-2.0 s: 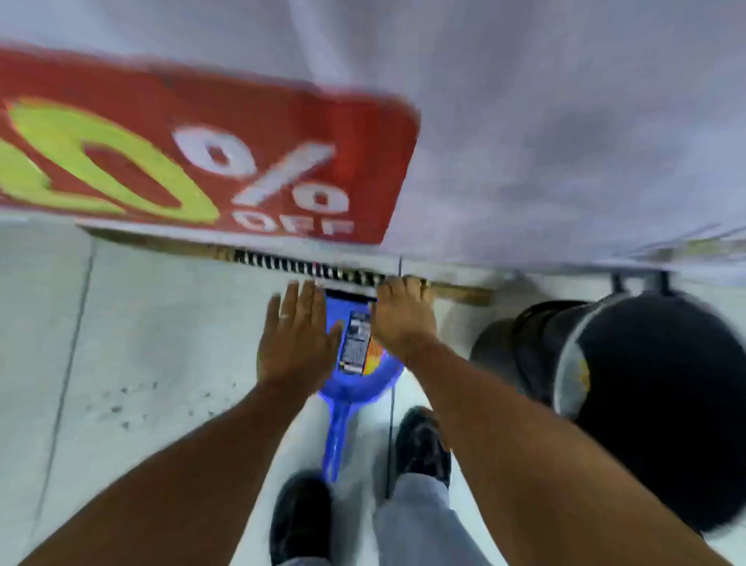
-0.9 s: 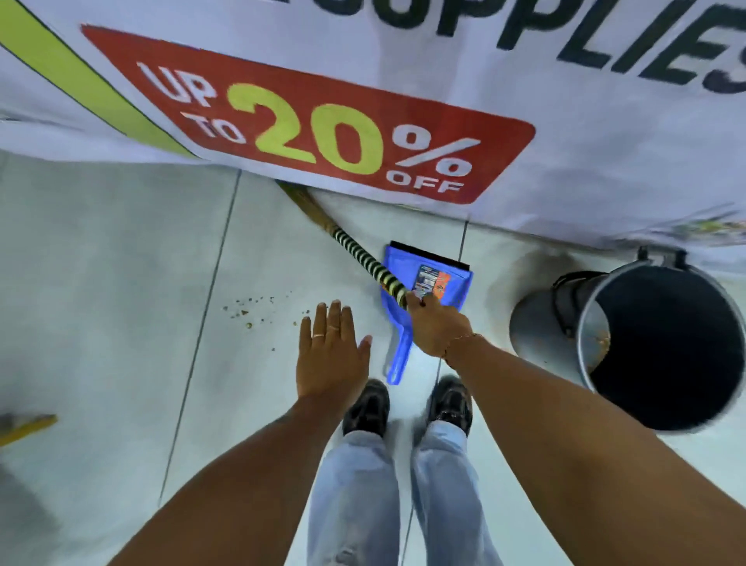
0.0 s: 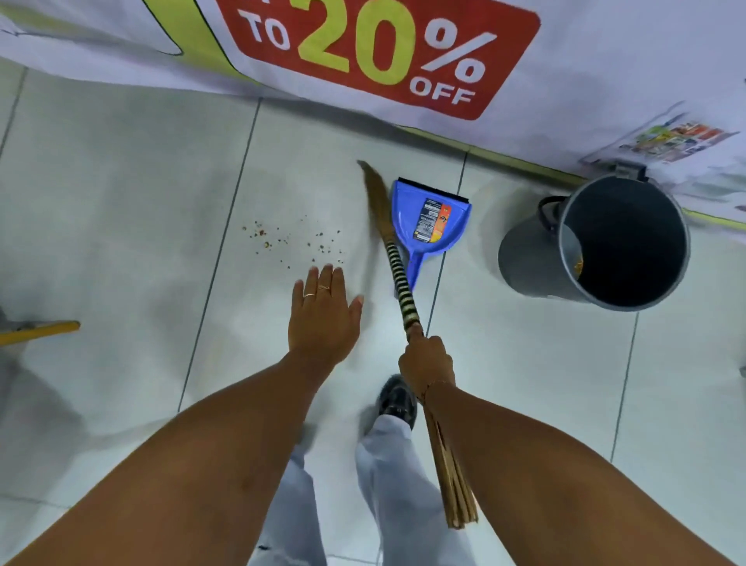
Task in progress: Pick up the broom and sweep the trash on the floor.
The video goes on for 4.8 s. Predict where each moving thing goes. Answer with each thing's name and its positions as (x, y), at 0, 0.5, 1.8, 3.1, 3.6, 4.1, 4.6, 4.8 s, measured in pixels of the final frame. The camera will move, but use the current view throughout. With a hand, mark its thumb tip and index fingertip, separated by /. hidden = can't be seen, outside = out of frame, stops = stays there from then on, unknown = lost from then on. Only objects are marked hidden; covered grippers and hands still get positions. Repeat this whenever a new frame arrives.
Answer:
straw broom with striped handle: (404, 294) (270, 334) (220, 348) (326, 190) (181, 286) (95, 329) (109, 323) (70, 337)
small pile of brown trash crumbs: (286, 240) (280, 244) (242, 237) (247, 233) stops
left hand: (356, 295)/(333, 265) (230, 328)/(213, 292) (146, 334)/(134, 298) (275, 214)/(250, 196) (125, 246)/(102, 233) (41, 292)/(23, 271) (47, 297)/(30, 272) (27, 282)/(8, 258)
right hand: (413, 348)/(415, 322) (276, 389)/(286, 365) (215, 403)/(230, 378) (377, 193)/(357, 190) (226, 324)/(215, 303) (96, 383)/(108, 367) (103, 423)/(119, 390) (67, 367)/(79, 344)

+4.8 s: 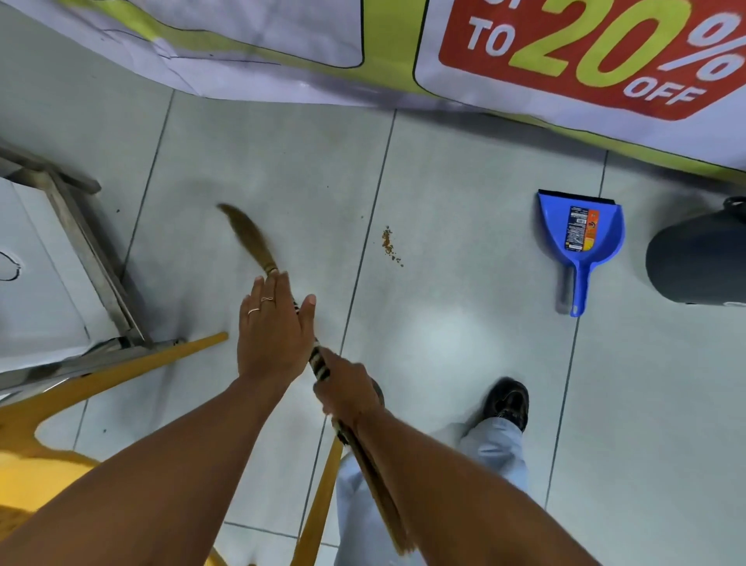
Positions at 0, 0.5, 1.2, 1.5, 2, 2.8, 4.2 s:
straw broom with striped handle: (315, 355) (314, 297) (322, 329) (323, 250) (373, 314) (522, 185) (671, 229)
left hand: (308, 299)/(278, 276) (272, 286)/(243, 266) (314, 291)/(286, 270) (286, 285)/(259, 266) (308, 269)/(280, 250) (480, 229)/(447, 220) (615, 279)/(577, 256)
right hand: (324, 385)/(317, 361) (306, 339)/(308, 327) (329, 363)/(328, 360) (323, 279)/(324, 283) (362, 382)/(356, 361) (590, 197)/(571, 193) (668, 283)/(659, 297)

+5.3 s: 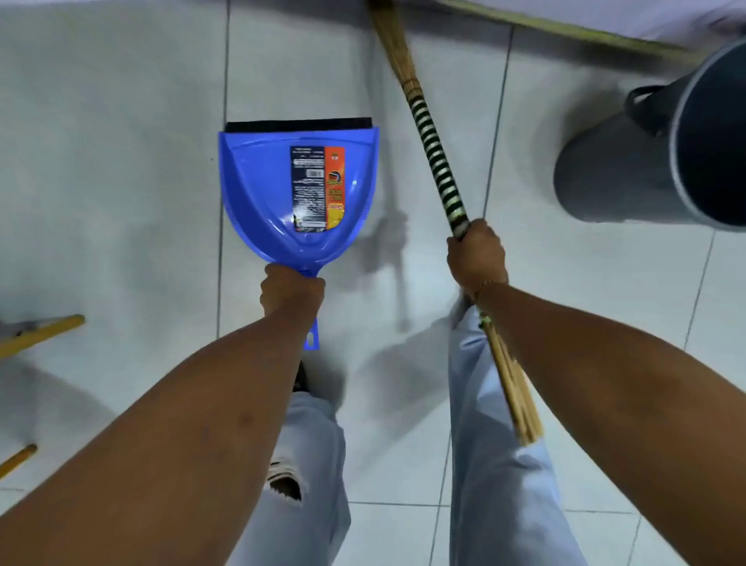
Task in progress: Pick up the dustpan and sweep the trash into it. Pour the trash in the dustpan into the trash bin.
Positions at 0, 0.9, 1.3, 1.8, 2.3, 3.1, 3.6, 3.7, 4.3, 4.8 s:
straw broom with striped handle: (441, 169) (320, 258) (325, 266) (325, 269) (304, 283) (342, 294) (534, 233) (607, 243) (709, 233) (596, 147)
blue plastic dustpan: (300, 201) (232, 291) (207, 251) (204, 239) (208, 242) (235, 222) (478, 112) (592, 134) outside (501, 60)
small pile of brown trash crumbs: (253, 195) (253, 195) (253, 195) (215, 236) (216, 239) (236, 210) (477, 106) (584, 132) hidden hidden
left hand: (314, 286)/(287, 277) (196, 356)/(183, 340) (171, 308)/(151, 283) (159, 289)/(141, 262) (169, 294)/(148, 269) (222, 301)/(198, 294) (425, 186)/(412, 161) (506, 168)/(507, 143) outside (470, 103)/(432, 105)
right hand: (449, 236)/(468, 232) (345, 301)/(358, 279) (353, 288)/(374, 310) (355, 294)/(374, 316) (333, 303)/(354, 327) (360, 333)/(377, 324) (532, 286)/(541, 252) (582, 296)/(587, 260) (683, 306)/(672, 267) (602, 227)/(580, 198)

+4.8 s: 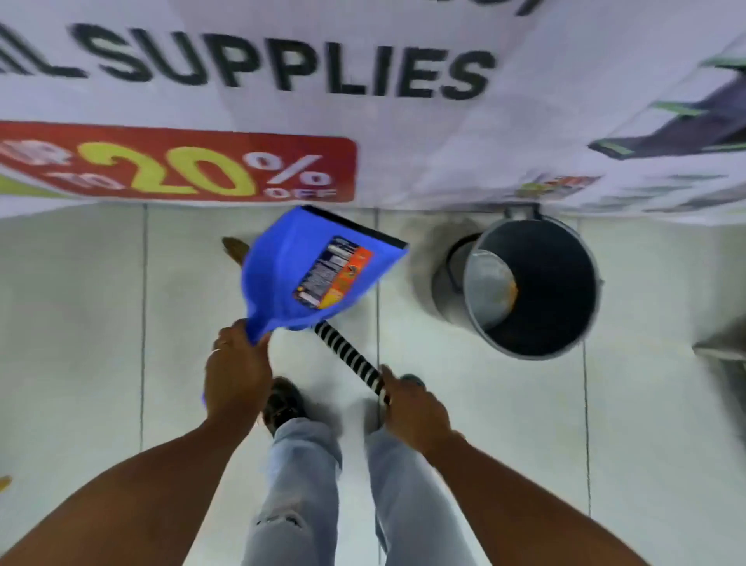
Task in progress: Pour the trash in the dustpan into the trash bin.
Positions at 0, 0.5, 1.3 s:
straw broom with striped handle: (350, 356) (240, 235) (251, 232)
blue plastic dustpan: (309, 271) (198, 315) (311, 284)
left hand: (255, 336)/(235, 333) (184, 379)/(166, 385) (305, 327)/(294, 319)
right hand: (385, 399)/(380, 368) (297, 255)/(293, 246) (384, 336)/(384, 320)

